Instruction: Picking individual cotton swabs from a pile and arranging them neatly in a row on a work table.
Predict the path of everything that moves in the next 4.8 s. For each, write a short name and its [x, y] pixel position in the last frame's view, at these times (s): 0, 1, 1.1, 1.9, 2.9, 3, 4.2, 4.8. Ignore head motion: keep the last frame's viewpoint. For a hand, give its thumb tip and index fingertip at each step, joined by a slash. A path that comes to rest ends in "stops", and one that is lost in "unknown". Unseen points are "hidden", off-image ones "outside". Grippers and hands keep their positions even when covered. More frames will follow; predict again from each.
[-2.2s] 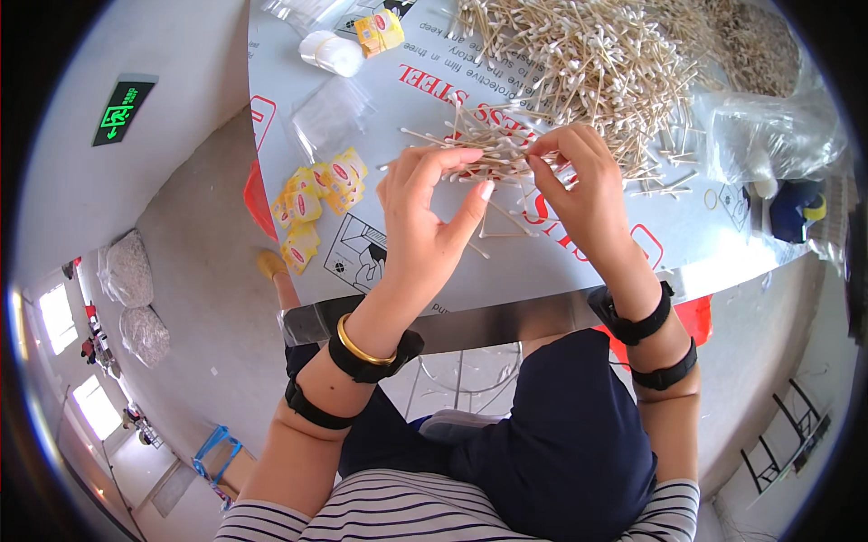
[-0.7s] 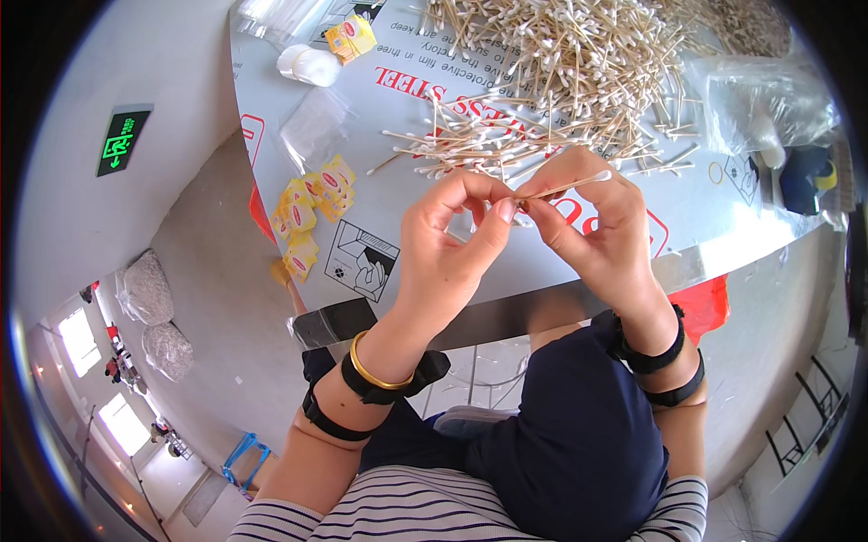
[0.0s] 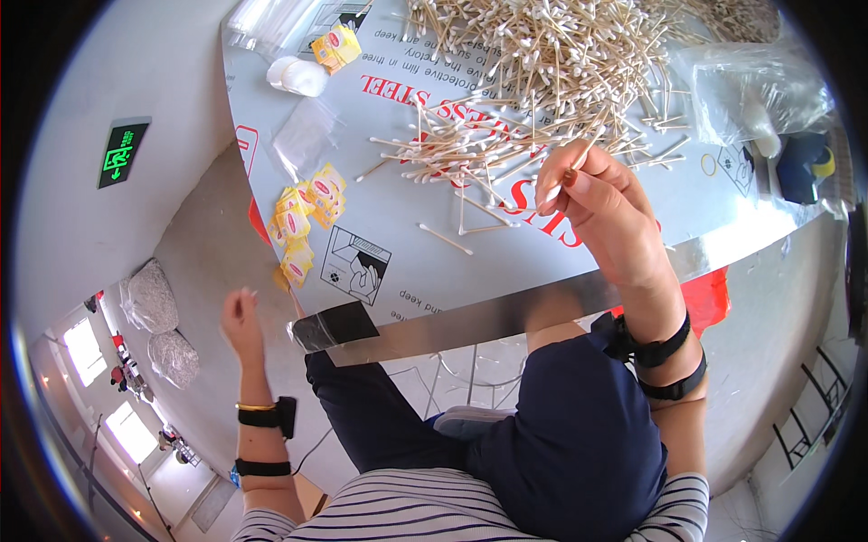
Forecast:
wooden cotton swab: [572, 169] [483, 238] [482, 239] [476, 244] [504, 267] [503, 267] [484, 255] [484, 255]
wooden cotton swab: [445, 238] [445, 238] [445, 238] [445, 238] [445, 238] [445, 238] [445, 238] [448, 311]
wooden cotton swab: [461, 209] [461, 209] [461, 209] [461, 209] [461, 209] [461, 209] [449, 204] [457, 226]
wooden cotton swab: [490, 228] [490, 228] [490, 228] [490, 228] [490, 228] [490, 228] [478, 226] [468, 235]
left hand: [253, 293]/[253, 297] [463, 245]/[456, 234] [461, 247]/[455, 239] [453, 254]/[442, 246] [441, 251]/[442, 231] [442, 247]/[443, 229] [437, 225]/[433, 218] [469, 322]/[468, 244]
right hand: [572, 182]/[555, 180] [498, 249]/[503, 236] [498, 249]/[504, 236] [503, 250]/[509, 243] [524, 264]/[524, 259] [522, 264]/[523, 259] [516, 227]/[515, 220] [531, 212]/[526, 202]

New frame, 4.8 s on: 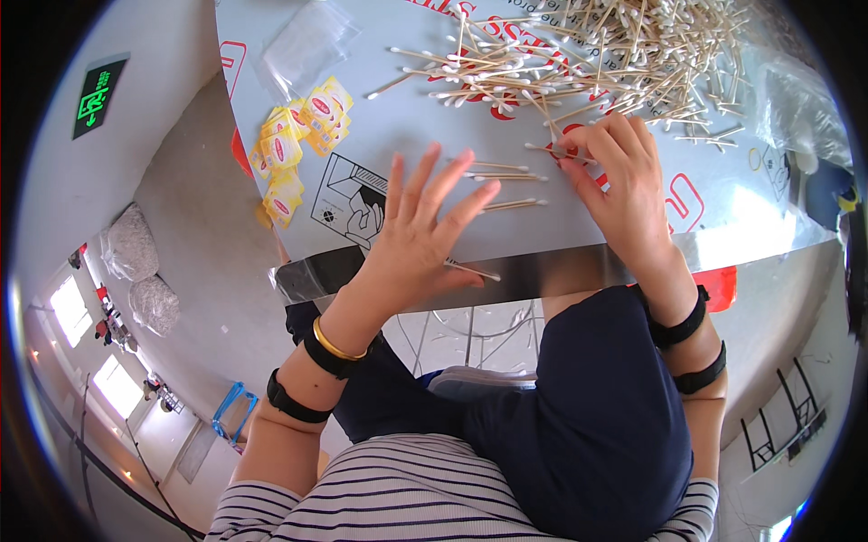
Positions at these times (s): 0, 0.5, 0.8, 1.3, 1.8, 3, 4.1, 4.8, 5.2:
wooden cotton swab: [471, 270] [511, 222] [512, 211] [512, 211] [512, 211] hidden hidden hidden hidden
wooden cotton swab: hidden hidden hidden hidden hidden [543, 139] [510, 168] stops
wooden cotton swab: hidden hidden hidden hidden hidden hidden [498, 134] [503, 158] [521, 165]
left hand: [482, 279]/[497, 188] [527, 227]/[484, 133] [520, 216]/[485, 138] [504, 232]/[508, 174] [499, 235]/[510, 176] [492, 230]/[481, 168] [497, 224]/[472, 152] [497, 224]/[480, 157] [497, 227]/[496, 196]
right hand: [573, 161]/[572, 148] [525, 155]/[525, 149] [584, 159]/[577, 151] [550, 174]/[552, 163] [554, 181]/[559, 174] [578, 155]/[586, 148] [555, 162]/[556, 154] [564, 167]/[553, 162] [557, 196]/[549, 188]

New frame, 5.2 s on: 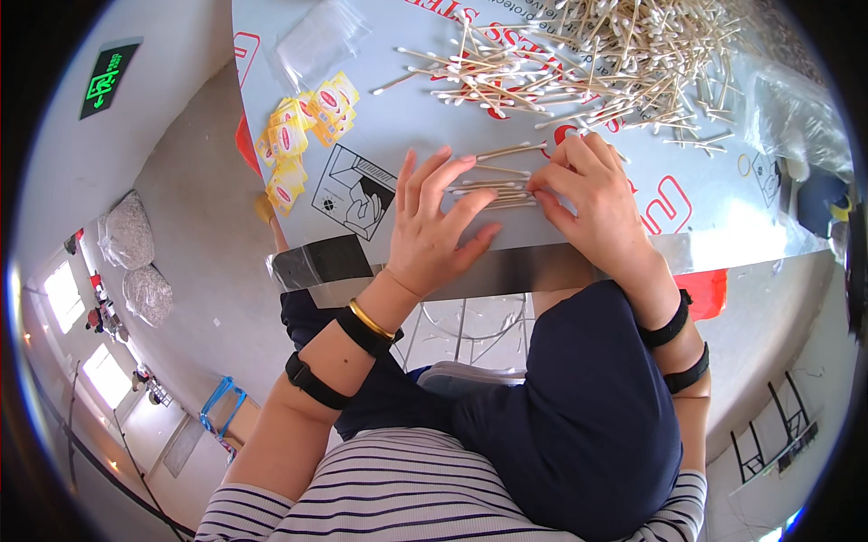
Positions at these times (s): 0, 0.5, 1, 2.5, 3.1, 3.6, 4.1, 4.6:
wooden cotton swab: hidden hidden hidden [586, 144] [514, 148] stops
wooden cotton swab: hidden hidden hidden [563, 119] [558, 118] [536, 132] [532, 144] [555, 185]
left hand: [489, 223]/[489, 192] [490, 225]/[496, 194] [490, 225]/[497, 194] [497, 231]/[490, 172] [502, 236]/[492, 174] [497, 212]/[479, 158] [516, 150]/[510, 145] [525, 197]/[522, 190]
right hand: [548, 194]/[540, 186] [575, 204]/[539, 185] [569, 204]/[543, 186] [602, 147]/[603, 137] [578, 124]/[578, 115] [545, 134]/[546, 122] [551, 150]/[553, 140] [580, 190]/[579, 178]

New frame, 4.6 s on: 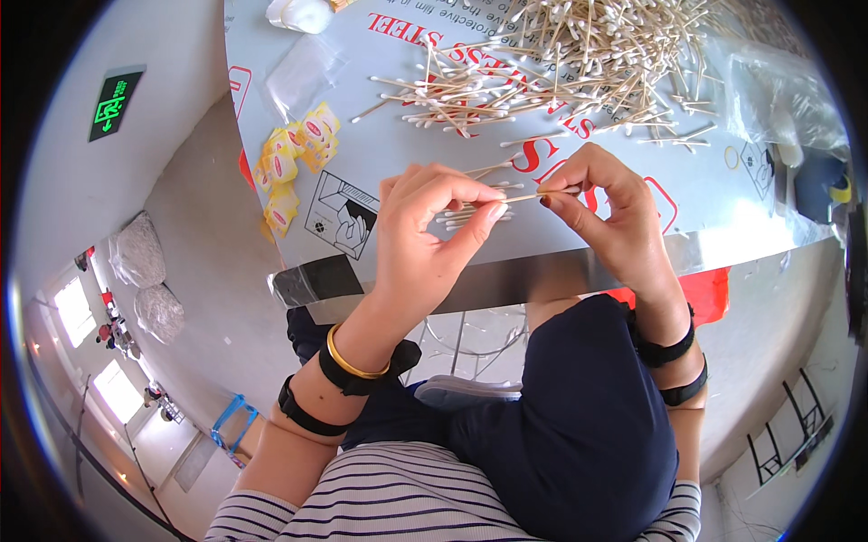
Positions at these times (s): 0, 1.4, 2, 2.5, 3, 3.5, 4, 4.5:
wooden cotton swab: [523, 198] [484, 155] [484, 158] [478, 158] [479, 167] [498, 166] hidden hidden
row of cotton swabs: [472, 213] [472, 213] [472, 213] [472, 213] [472, 213] [494, 222] [487, 233] [487, 202]
left hand: [494, 212]/[490, 205] [451, 175]/[447, 161] [457, 169]/[459, 163] [457, 170]/[456, 163] [464, 177]/[464, 168] [513, 256]/[487, 176] [486, 251]/[449, 178] [486, 255]/[431, 201]
right hand: [549, 201]/[547, 189] [536, 147]/[521, 136] [525, 165]/[517, 155] [505, 179]/[503, 169] [496, 185]/[493, 176] [575, 179]/[572, 170] [800, 309]/[797, 293] [550, 250]/[535, 217]

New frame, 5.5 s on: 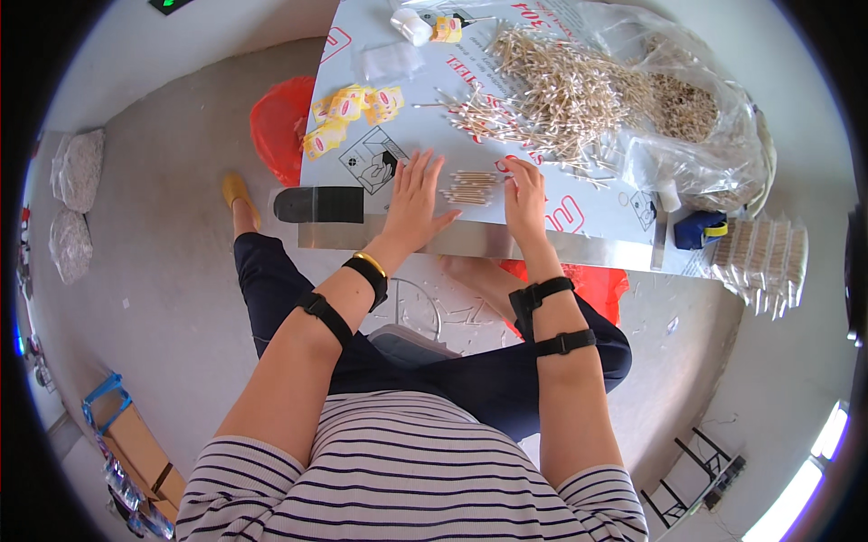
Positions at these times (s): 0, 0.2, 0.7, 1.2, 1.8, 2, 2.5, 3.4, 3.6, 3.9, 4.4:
row of cotton swabs: [471, 187] [471, 187] [462, 188] [454, 188] [453, 187] [453, 189] [461, 188] stops
right hand: [510, 180]/[502, 160] [505, 189]/[512, 164] [464, 195]/[490, 162] [446, 195]/[478, 163] [445, 200]/[477, 165] [444, 213]/[471, 173] [504, 193]/[518, 168] stops

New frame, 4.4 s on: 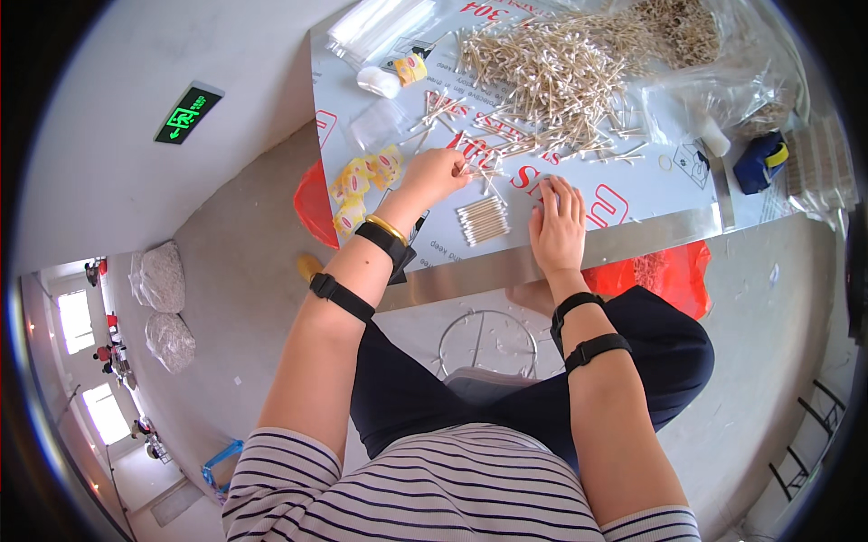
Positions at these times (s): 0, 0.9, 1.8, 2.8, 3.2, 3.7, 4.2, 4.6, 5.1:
wooden cotton swab: hidden hidden hidden [476, 154] [442, 181] [412, 319] [379, 364] [376, 382] [458, 342]
left hand: [468, 180]/[460, 175] [480, 179]/[479, 168] [440, 184]/[436, 168] [479, 162]/[475, 160] [441, 194]/[439, 177] [411, 311]/[408, 288] [367, 355]/[356, 325] [362, 371]/[352, 335] [449, 352]/[442, 345]

